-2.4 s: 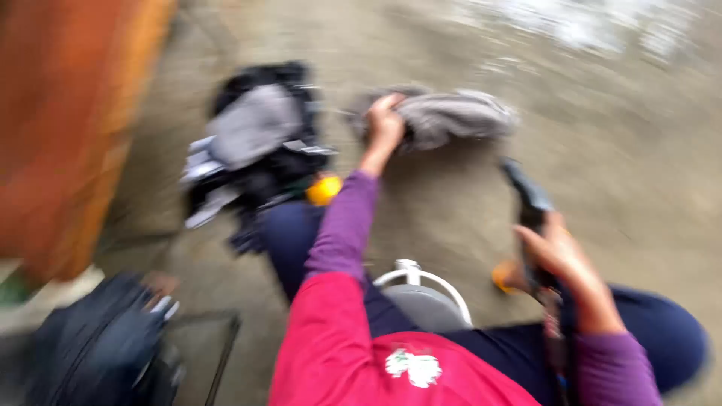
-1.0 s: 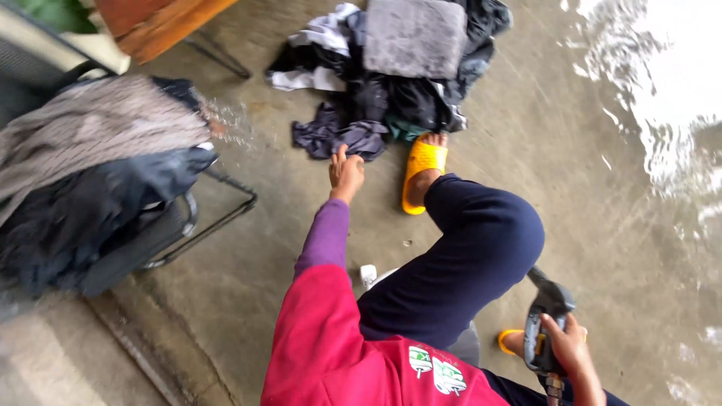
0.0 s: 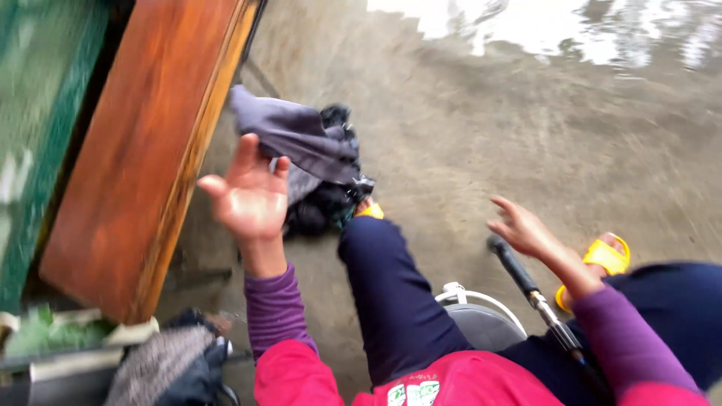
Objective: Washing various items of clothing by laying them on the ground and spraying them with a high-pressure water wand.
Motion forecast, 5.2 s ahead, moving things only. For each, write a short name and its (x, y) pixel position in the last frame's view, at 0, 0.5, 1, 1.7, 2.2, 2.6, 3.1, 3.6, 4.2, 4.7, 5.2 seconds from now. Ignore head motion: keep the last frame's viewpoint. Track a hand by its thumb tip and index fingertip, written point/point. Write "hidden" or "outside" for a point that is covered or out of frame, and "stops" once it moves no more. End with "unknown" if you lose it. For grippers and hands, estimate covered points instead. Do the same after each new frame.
dark grey tank top: (291, 133) (391, 131) (489, 219) (442, 189) (421, 150) (456, 81) (453, 141) stops
black pressure washer spray gun: (517, 271) (517, 271) (517, 271) (517, 271) (517, 271) (517, 271) (522, 264) (616, 200) (516, 185) (508, 185) (512, 180)
left hand: (200, 181)/(242, 138) (225, 99)/(249, 65) (488, 173)/(494, 171) (462, 175)/(488, 140) (311, 73)/(312, 67) (324, 140)/(327, 132) (437, 211)/(437, 202) (496, 225)/(503, 216) (503, 239)/(504, 224) stops
right hand: (489, 222)/(492, 196) (508, 121)/(500, 116) (502, 172)/(510, 153) (460, 207)/(448, 189) (564, 87)/(565, 92) (571, 132)/(566, 130) (503, 276)/(520, 265) (619, 259)/(641, 246) (551, 232)/(556, 201) (548, 237)/(552, 201) (560, 229)/(560, 192)

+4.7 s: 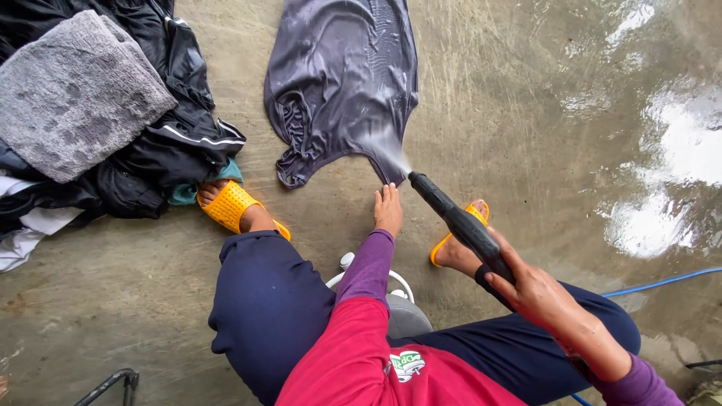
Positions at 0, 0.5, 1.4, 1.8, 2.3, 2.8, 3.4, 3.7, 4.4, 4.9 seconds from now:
black pressure washer spray gun: (469, 231) (476, 226) (456, 238) (477, 237) (501, 212) (483, 214) (481, 217) (479, 225) (496, 201) (469, 221)
right hand: (487, 277)/(489, 228) (502, 273)/(500, 222) (493, 290)/(487, 235) (505, 292)/(507, 237) (511, 253)/(523, 213) (500, 254)/(508, 215) (497, 254)/(506, 215) (495, 262)/(503, 226) (503, 243)/(515, 213) (488, 259)/(492, 224)

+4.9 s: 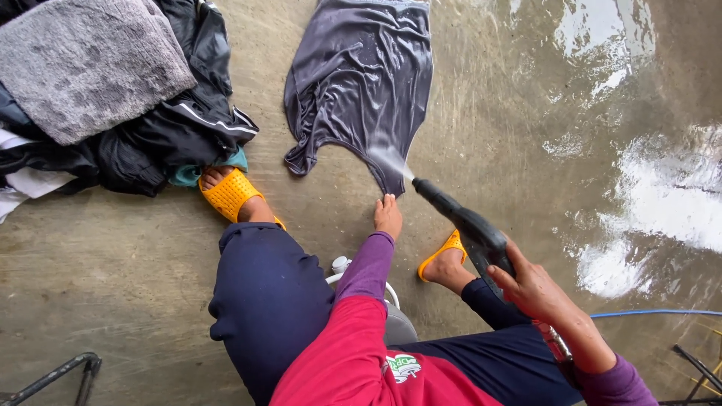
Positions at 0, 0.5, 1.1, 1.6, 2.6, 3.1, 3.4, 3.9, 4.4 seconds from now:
dark grey tank top: (360, 86) (359, 84) (361, 88) (363, 86) (363, 80) (371, 83) (376, 85) (376, 99) (377, 100)
black pressure washer spray gun: (476, 231) (472, 227) (456, 233) (428, 231) (447, 236) (490, 223) (505, 228) (503, 216) (452, 195)
left hand: (394, 211)/(395, 202) (394, 205)/(394, 198) (405, 234)/(394, 214) (401, 231)/(396, 219) (398, 225)/(397, 216) (393, 233)/(392, 224) (396, 242)/(393, 232) (399, 247)/(393, 241) (392, 241)/(392, 240)
right hand: (487, 271)/(492, 239) (482, 267)/(489, 230) (471, 271)/(473, 230) (455, 280)/(453, 229) (465, 278)/(467, 233) (494, 264)/(501, 243) (501, 272)/(512, 260) (498, 253)/(510, 253) (456, 229)/(463, 207)

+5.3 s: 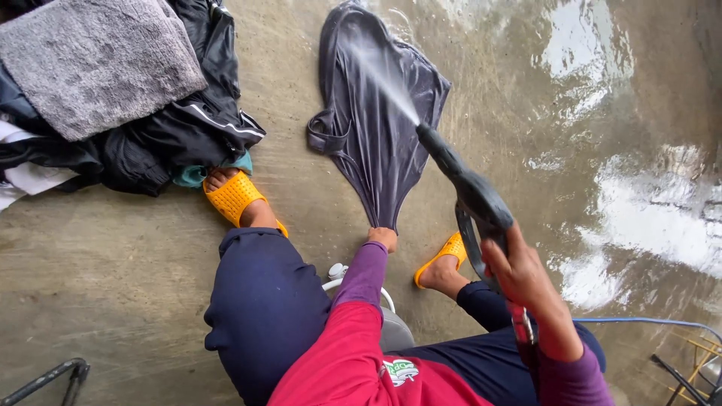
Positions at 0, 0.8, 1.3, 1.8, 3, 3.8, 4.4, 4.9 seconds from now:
dark grey tank top: (378, 107) (383, 105) (382, 102) (382, 88) (373, 127) (371, 128) (366, 131) (362, 137)
black pressure washer spray gun: (478, 198) (495, 221) (508, 214) (528, 210) (507, 263) (469, 273) (482, 263) (433, 280)
left hand: (387, 243)/(389, 243) (388, 229)/(390, 221) (381, 222)/(383, 223) (359, 161)/(358, 163) (363, 220)/(361, 222) (366, 239)/(360, 239) (364, 242)/(360, 244) (366, 244)/(361, 245)
right hand: (481, 242)/(487, 235) (494, 250)/(499, 250) (513, 247)/(512, 241) (531, 249)/(527, 247) (507, 302)/(506, 290) (471, 309)/(476, 273) (477, 301)/(485, 266) (440, 315)/(443, 284)

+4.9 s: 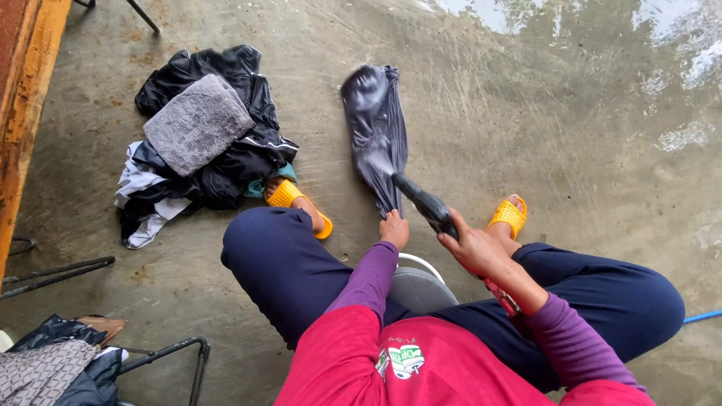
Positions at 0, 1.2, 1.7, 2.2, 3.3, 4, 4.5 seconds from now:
dark grey tank top: (376, 130) (369, 62) (374, 118) (371, 119) (372, 115) (371, 118) (373, 128)
black pressure washer spray gun: (430, 209) (543, 163) (485, 227) (459, 196) (454, 236) (433, 177) (431, 204)
left hand: (405, 223)/(402, 226) (349, 48)/(349, 44) (400, 213)/(397, 216) (407, 214)/(406, 217) (396, 215)/(395, 217) (401, 218)/(399, 220) (415, 230)/(412, 232)
right hand: (441, 237)/(445, 213) (539, 204)/(553, 178) (494, 261)/(502, 239) (467, 231)/(475, 202) (466, 266)/(474, 243) (438, 202)/(445, 179) (439, 229)/(448, 208)

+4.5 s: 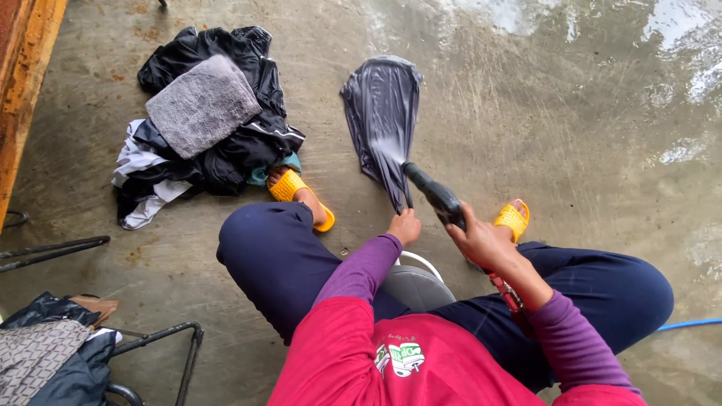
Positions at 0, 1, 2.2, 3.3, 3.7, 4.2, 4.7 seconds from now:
dark grey tank top: (382, 118) (388, 138) (384, 136) (384, 130) (384, 131) stops
black pressure washer spray gun: (441, 201) (470, 162) (431, 197) (462, 182) (459, 168) (445, 180) (440, 178)
left hand: (417, 225)/(415, 227) (419, 243)/(418, 244) (412, 243)/(411, 242) (409, 239)/(406, 237) (405, 242)/(401, 238) (403, 242)/(400, 244) (398, 243)/(397, 245)
right hand: (448, 227)/(457, 206) (471, 194)/(486, 176) (438, 224)/(445, 202) (466, 213)/(474, 194) (463, 197)/(471, 177) (449, 204)/(456, 185) (446, 207)/(452, 184)

